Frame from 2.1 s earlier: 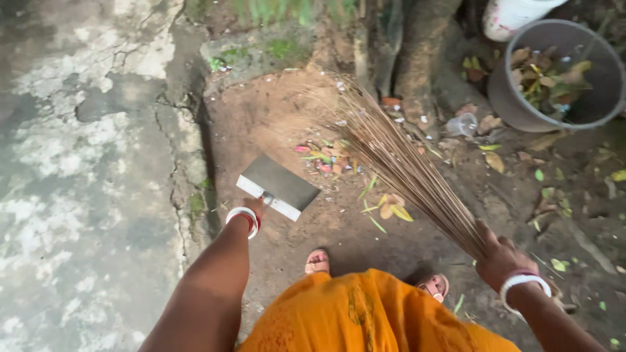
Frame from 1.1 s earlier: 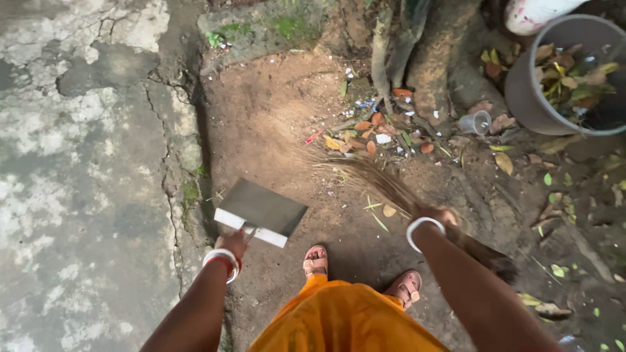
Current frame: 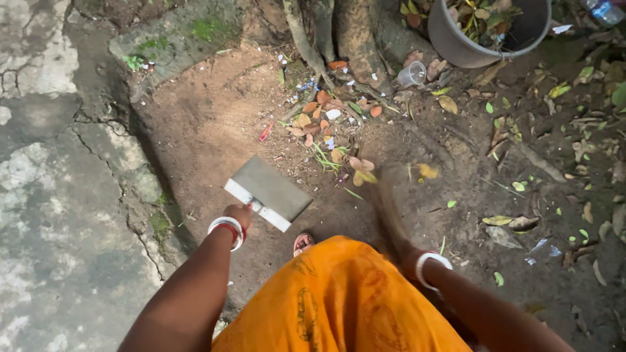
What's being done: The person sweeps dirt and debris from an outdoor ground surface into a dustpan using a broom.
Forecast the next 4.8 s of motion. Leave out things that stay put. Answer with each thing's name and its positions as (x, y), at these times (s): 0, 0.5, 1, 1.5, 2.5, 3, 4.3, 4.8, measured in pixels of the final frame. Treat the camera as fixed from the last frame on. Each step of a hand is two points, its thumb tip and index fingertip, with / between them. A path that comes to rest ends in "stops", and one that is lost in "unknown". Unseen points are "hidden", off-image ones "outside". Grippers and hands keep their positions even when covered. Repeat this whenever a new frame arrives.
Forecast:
stick broom: (393, 227) (399, 211) (425, 236) (429, 220) (409, 218) (420, 201) (383, 109) (369, 123)
metal dustpan: (267, 194) (262, 195) (276, 193) (265, 193) (278, 193) (255, 202) (297, 185) (299, 183)
left hand: (252, 202)/(250, 214) (248, 205)/(247, 218) (261, 203)/(258, 213) (251, 203)/(250, 214) (263, 201)/(258, 212) (245, 213)/(238, 220) (299, 213)/(292, 205) (295, 195)/(293, 203)
right hand: (399, 271)/(403, 241) (411, 258)/(426, 225) (420, 274)/(443, 258) (423, 266)/(446, 238) (412, 280)/(433, 245) (424, 237)/(443, 206) (438, 148)/(426, 122) (424, 173)/(423, 152)

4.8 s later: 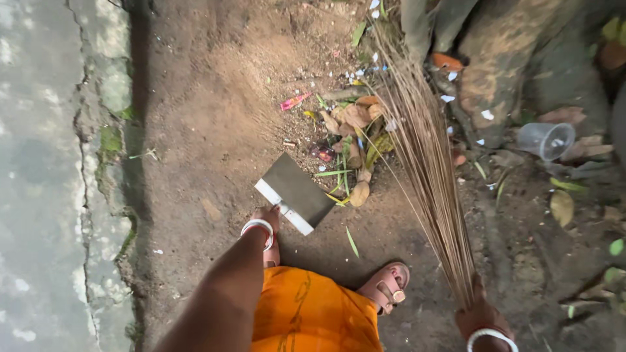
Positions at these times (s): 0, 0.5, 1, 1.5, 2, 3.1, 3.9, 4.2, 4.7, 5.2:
stick broom: (432, 176) (381, 205) (365, 242) (492, 294) outside hidden outside outside outside outside
metal dustpan: (293, 194) (302, 184) (297, 191) (339, 168) (562, 141) outside outside outside outside outside
pile of dry leaves and debris: (354, 137) (342, 142) (310, 177) (347, 137) (516, 80) outside outside stops
left hand: (278, 207)/(271, 213) (280, 205)/(282, 200) (280, 200)/(279, 201) (323, 175)/(312, 168) (539, 141)/(485, 150) outside outside outside outside outside
right hand: (461, 305)/(482, 272) (435, 328)/(437, 301) outside/(451, 329) outside outside unknown

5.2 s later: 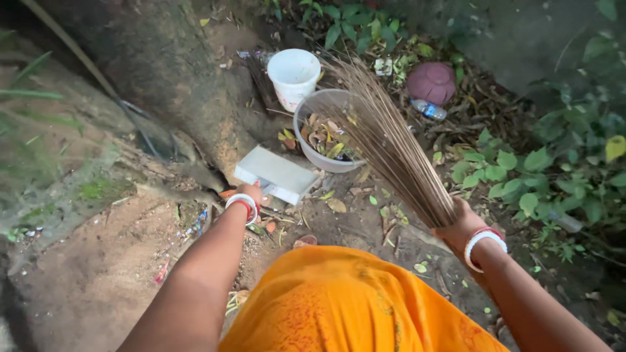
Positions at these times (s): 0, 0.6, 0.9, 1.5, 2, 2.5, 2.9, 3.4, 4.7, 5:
stick broom: (411, 171) (398, 238) (365, 289) outside outside outside outside outside (332, 350) outside
metal dustpan: (276, 175) (222, 246) (186, 291) outside outside outside outside outside outside outside
left hand: (259, 180)/(256, 190) (202, 260)/(198, 264) (159, 311)/(157, 310) outside outside outside outside outside outside outside
right hand: (434, 232)/(455, 197) (406, 277)/(423, 257) (381, 320)/(389, 321) outside outside outside outside outside outside outside

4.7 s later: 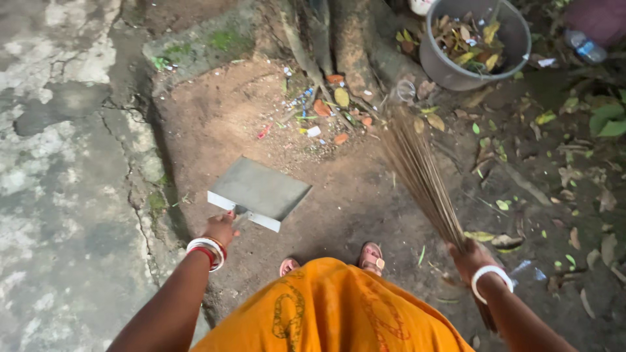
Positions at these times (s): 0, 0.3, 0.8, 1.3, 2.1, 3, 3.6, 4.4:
stick broom: (435, 200) (367, 194) (278, 172) (356, 182) (346, 192) (412, 186) (279, 171) (401, 183)
metal dustpan: (256, 194) (227, 194) (180, 220) (199, 198) (218, 188) (236, 178) (187, 213) (230, 180)
left hand: (230, 212)/(234, 221) (202, 216)/(209, 225) (155, 250)/(166, 252) (172, 228)/(182, 236) (192, 211)/(202, 219) (210, 204)/(213, 209) (163, 247)/(175, 249) (203, 205)/(212, 212)
right hand: (453, 250)/(465, 247) (395, 251)/(408, 239) (295, 193)/(304, 187) (367, 206)/(379, 210) (365, 228)/(373, 219) (417, 229)/(428, 232) (306, 199)/(308, 188) (401, 216)/(413, 215)

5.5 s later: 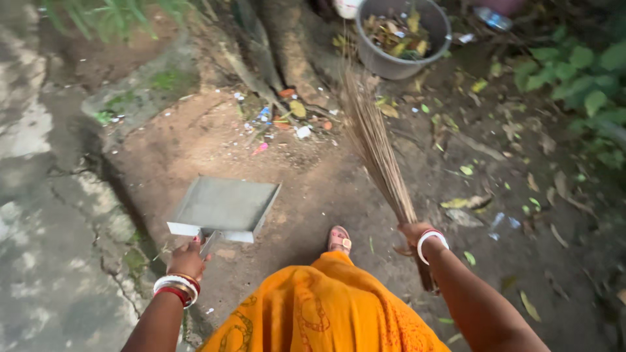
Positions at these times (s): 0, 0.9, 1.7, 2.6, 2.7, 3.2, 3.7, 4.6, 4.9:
stick broom: (391, 181) (504, 309) (436, 203) (474, 234) (460, 216) (460, 196) (542, 232) (480, 178) (451, 187)
metal dustpan: (223, 208) (303, 200) (321, 180) (306, 188) (300, 187) (334, 169) (335, 168) (333, 163) (338, 165)
left hand: (196, 238)/(205, 242) (270, 217)/(272, 231) (291, 197)/(295, 205) (275, 205)/(280, 212) (270, 207)/(274, 217) (306, 185)/(308, 204) (308, 185)/(308, 195) (311, 177)/(309, 175) (323, 182)/(318, 173)
right hand: (398, 225)/(404, 232) (445, 313)/(458, 328) (431, 250)/(440, 240) (439, 255)/(448, 257) (438, 245)/(447, 247) (459, 247)/(472, 236) (505, 244)/(512, 249) (464, 222)/(481, 217) (440, 208)/(444, 216)

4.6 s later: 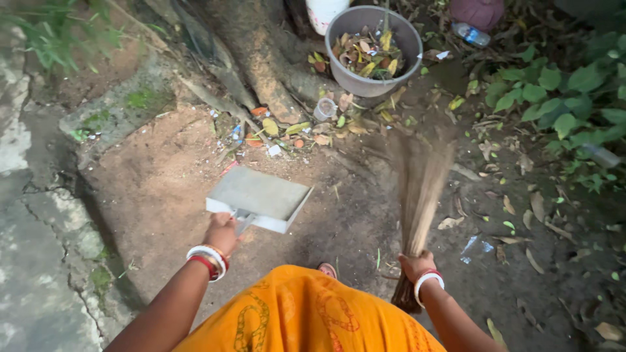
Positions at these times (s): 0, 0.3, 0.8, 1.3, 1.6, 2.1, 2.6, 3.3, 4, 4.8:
stick broom: (419, 210) (390, 218) (369, 175) (387, 195) (390, 197) (392, 214) (395, 308) (323, 302) (386, 336) (351, 251)
metal dustpan: (258, 198) (261, 200) (264, 199) (266, 213) (268, 217) (246, 218) (210, 238) (189, 252) (203, 243) (215, 224)
left hand: (233, 213)/(234, 210) (244, 218)/(241, 209) (254, 206)/(265, 204) (251, 217)/(262, 210) (249, 216)/(260, 213) (229, 218)/(239, 214) (198, 241)/(210, 238) (170, 259)/(183, 256) (188, 250)/(200, 247) (199, 231)/(211, 229)
right hand: (399, 256)/(419, 250) (377, 240)/(383, 248) (361, 199)/(365, 197) (373, 220)/(377, 220) (377, 224)/(385, 222) (376, 250)/(397, 241) (367, 330)/(373, 328) (295, 305)/(292, 307) (348, 345)/(351, 350) (331, 298)/(352, 288)

